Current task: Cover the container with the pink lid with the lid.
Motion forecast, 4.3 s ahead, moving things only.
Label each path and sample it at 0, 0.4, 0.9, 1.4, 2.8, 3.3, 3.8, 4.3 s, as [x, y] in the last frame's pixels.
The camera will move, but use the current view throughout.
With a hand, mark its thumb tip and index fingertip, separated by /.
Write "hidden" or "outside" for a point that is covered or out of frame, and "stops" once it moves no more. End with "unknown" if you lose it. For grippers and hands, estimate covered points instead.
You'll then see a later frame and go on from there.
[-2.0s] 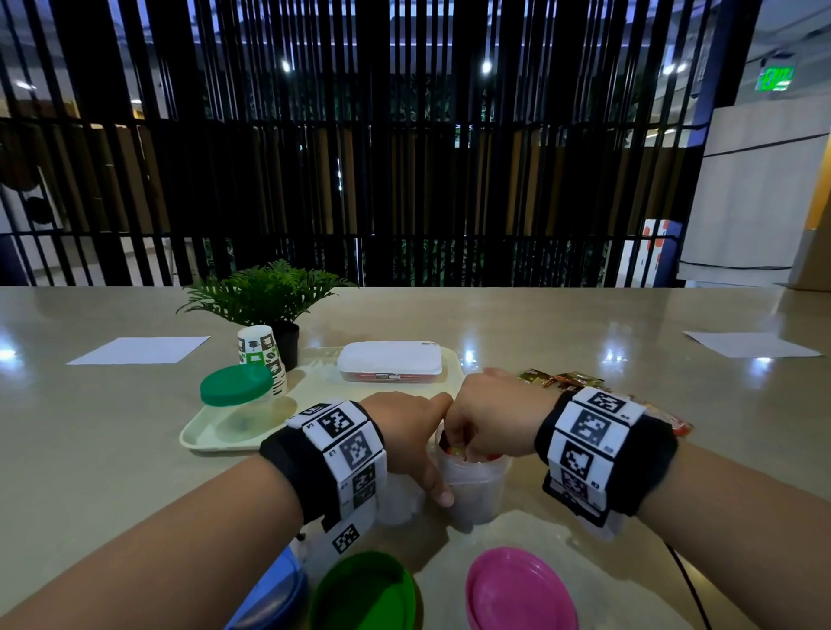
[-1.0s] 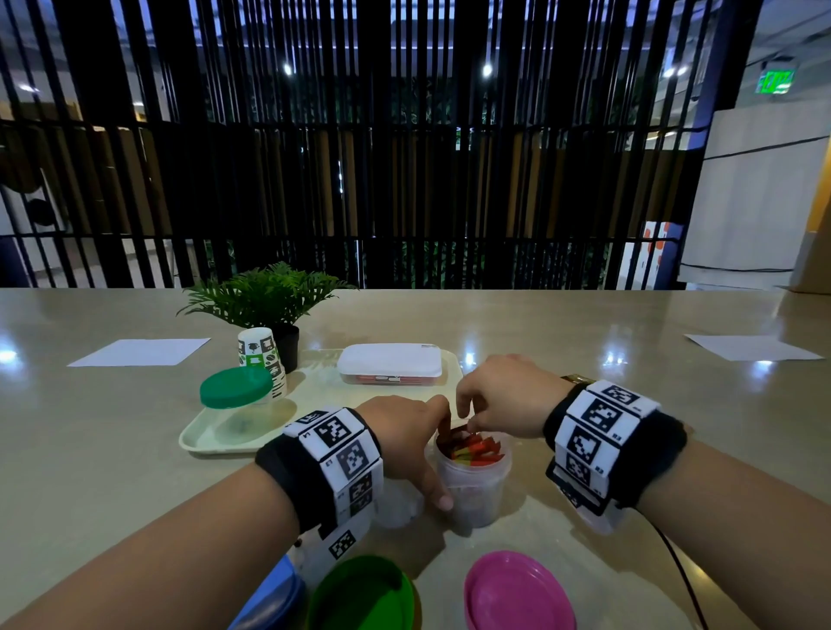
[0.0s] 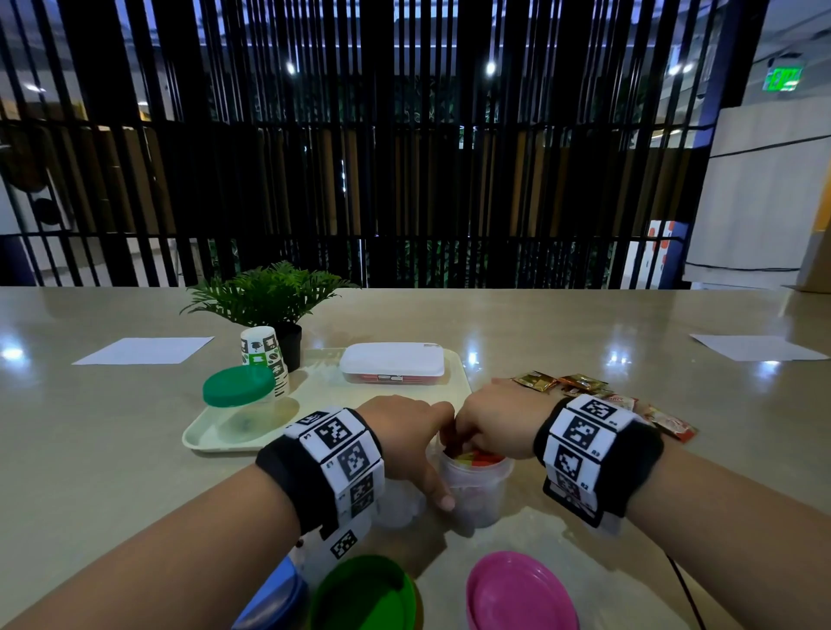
left hand: [452, 505]/[451, 431] [450, 506]/[446, 428] [451, 506]/[444, 426] [438, 495]/[445, 380] [369, 481]/[373, 433] [362, 486]/[370, 429] [367, 485]/[384, 453] [369, 484]/[394, 424]
right hand: [463, 439]/[449, 443] [454, 439]/[453, 446] [458, 438]/[449, 442] [454, 428]/[452, 426] [405, 426]/[390, 447] [413, 424]/[389, 442] [406, 421]/[385, 444] [406, 467]/[401, 473]

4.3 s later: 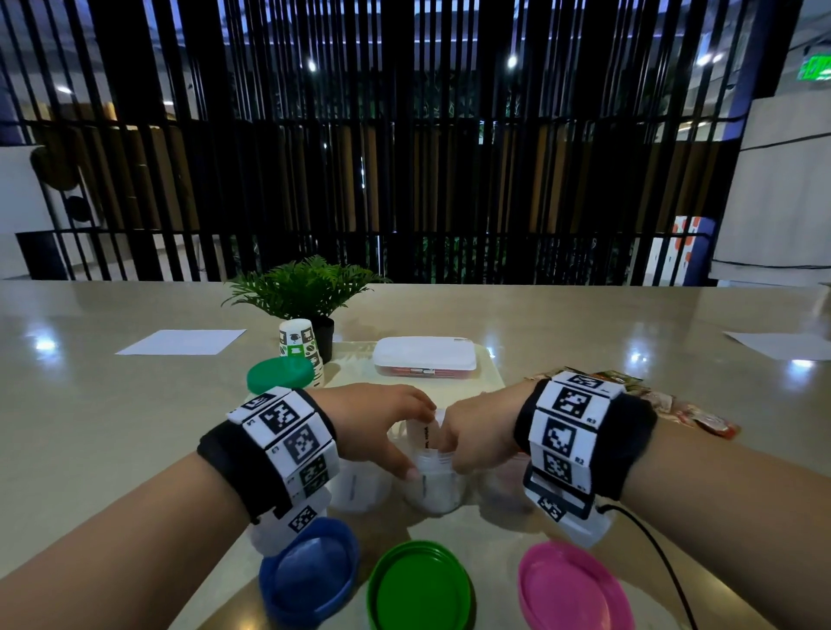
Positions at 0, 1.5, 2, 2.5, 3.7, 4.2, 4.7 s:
left hand: [417, 472]/[436, 415] [418, 507]/[435, 458] [420, 529]/[443, 454] [419, 493]/[440, 440] [410, 497]/[435, 440] stops
right hand: [454, 457]/[448, 463] [467, 445]/[433, 463] [463, 452]/[425, 464] [456, 435]/[434, 456] [442, 453]/[439, 461] [458, 448]/[433, 466] [455, 446]/[428, 464]

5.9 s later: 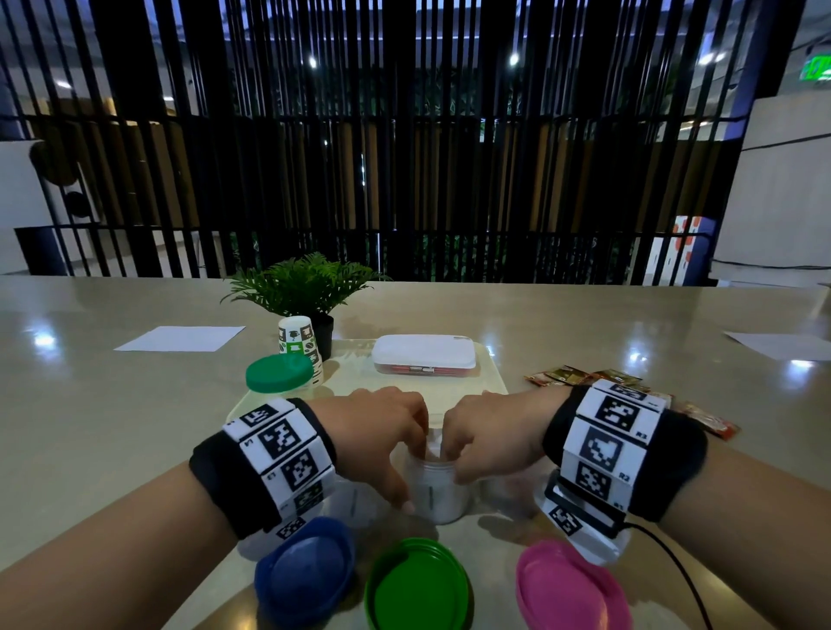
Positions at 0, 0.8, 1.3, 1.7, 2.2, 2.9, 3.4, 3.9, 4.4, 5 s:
left hand: [419, 501]/[430, 457] [413, 494]/[429, 454] [415, 493]/[427, 454] [414, 497]/[431, 452] [415, 500]/[438, 455] [412, 490]/[432, 436] [420, 483]/[439, 422] [352, 468]/[370, 412] [341, 502]/[350, 448] [344, 489]/[366, 427]
right hand: [448, 479]/[450, 484] [447, 479]/[451, 480] [442, 493]/[467, 485] [452, 463]/[434, 452] [444, 470]/[437, 458] [450, 456]/[442, 445] [459, 449]/[436, 430] [407, 446]/[388, 426] [366, 476]/[351, 450] [376, 493]/[368, 478]

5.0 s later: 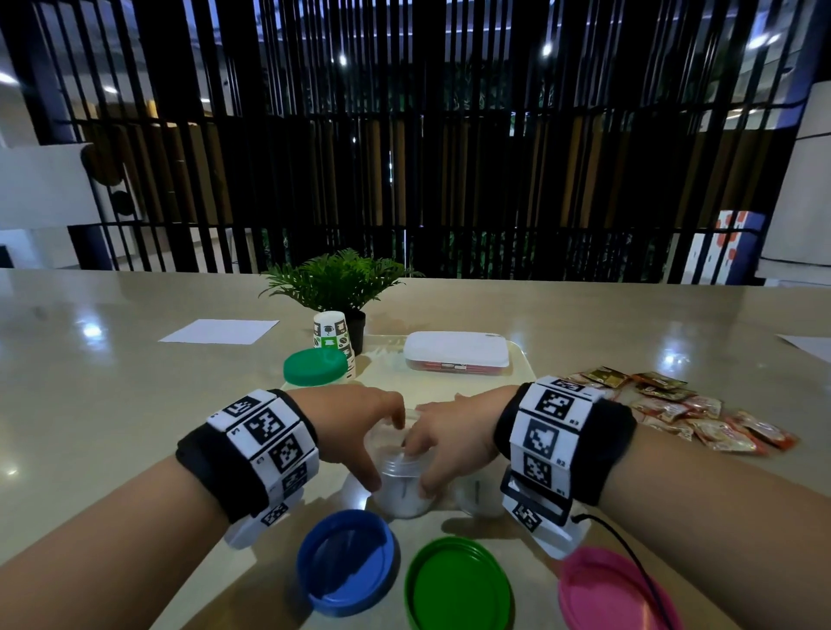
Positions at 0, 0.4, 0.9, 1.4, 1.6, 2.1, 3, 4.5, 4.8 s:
left hand: [382, 484]/[402, 423] [385, 484]/[394, 437] [389, 486]/[368, 459] [387, 488]/[371, 453] [392, 497]/[382, 452] [411, 474]/[421, 415] [443, 481]/[433, 421] [476, 502]/[483, 385] [475, 508]/[479, 402]
right hand: [415, 490]/[406, 474] [426, 475]/[401, 455] [424, 475]/[421, 453] [421, 475]/[420, 458] [422, 484]/[424, 471] [431, 454]/[414, 408] [553, 462]/[527, 401] [581, 494]/[547, 423] outside/[535, 542]

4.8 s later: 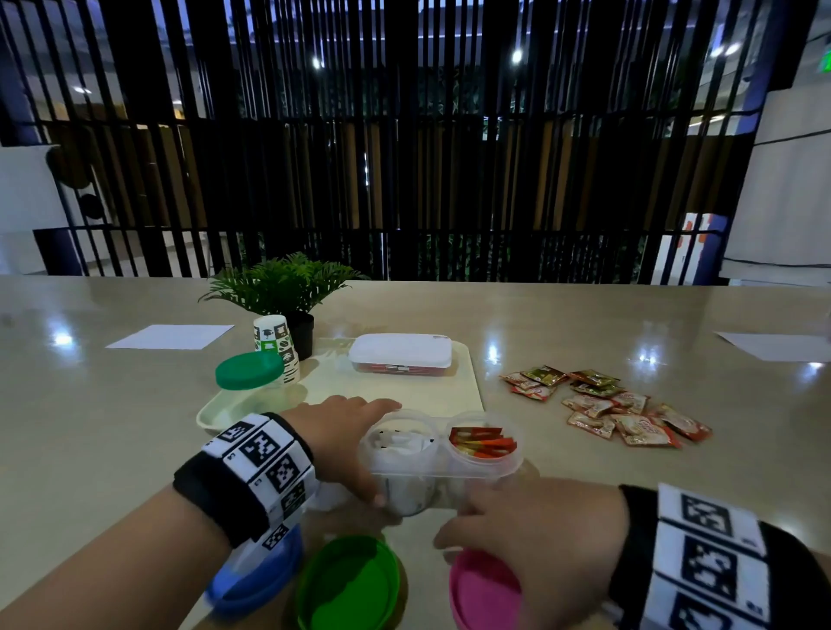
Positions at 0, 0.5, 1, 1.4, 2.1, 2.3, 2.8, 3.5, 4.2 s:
pink round lid: [491, 591] [490, 514] [475, 416] [479, 439] [477, 439] [480, 441] [482, 441] [480, 441] [473, 444]
right hand: [485, 620]/[426, 535] [474, 555]/[434, 480] [460, 448]/[466, 386] [474, 479]/[446, 399] [478, 472]/[444, 410] [431, 431]/[489, 424] [445, 409]/[503, 418] [476, 468]/[435, 412] [449, 472]/[442, 417]

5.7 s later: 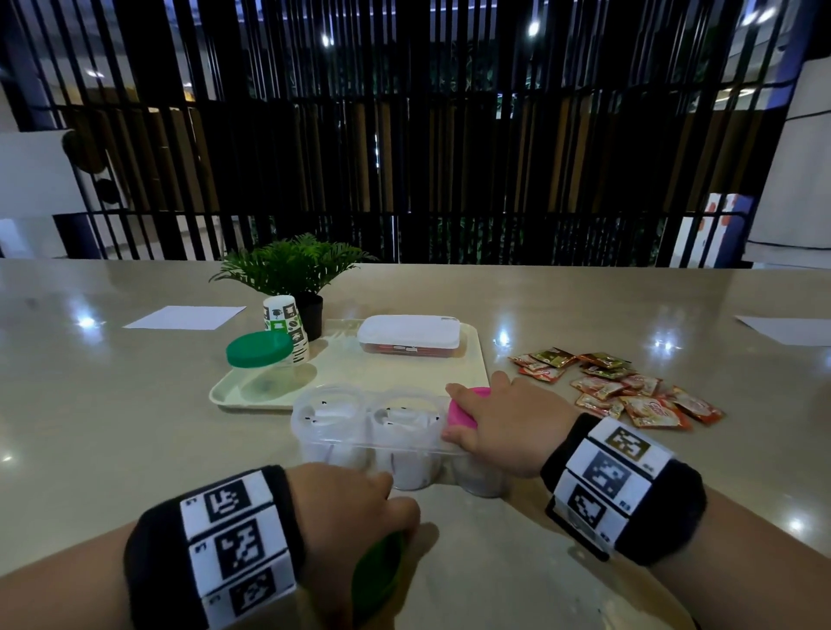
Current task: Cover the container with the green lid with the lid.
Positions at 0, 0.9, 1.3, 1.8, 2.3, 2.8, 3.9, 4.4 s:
bright green round lid: [371, 572] [407, 391] [414, 411] [419, 414] stops
left hand: [349, 613]/[417, 519] [419, 423]/[413, 370] [409, 455]/[426, 382] [429, 452]/[436, 390] [446, 440]/[419, 386] [431, 443]/[436, 386] [431, 440]/[430, 378] [448, 436]/[434, 371]
right hand: [440, 428]/[447, 383] [440, 427]/[447, 381] [438, 448]/[446, 379] [446, 466]/[447, 377] stops

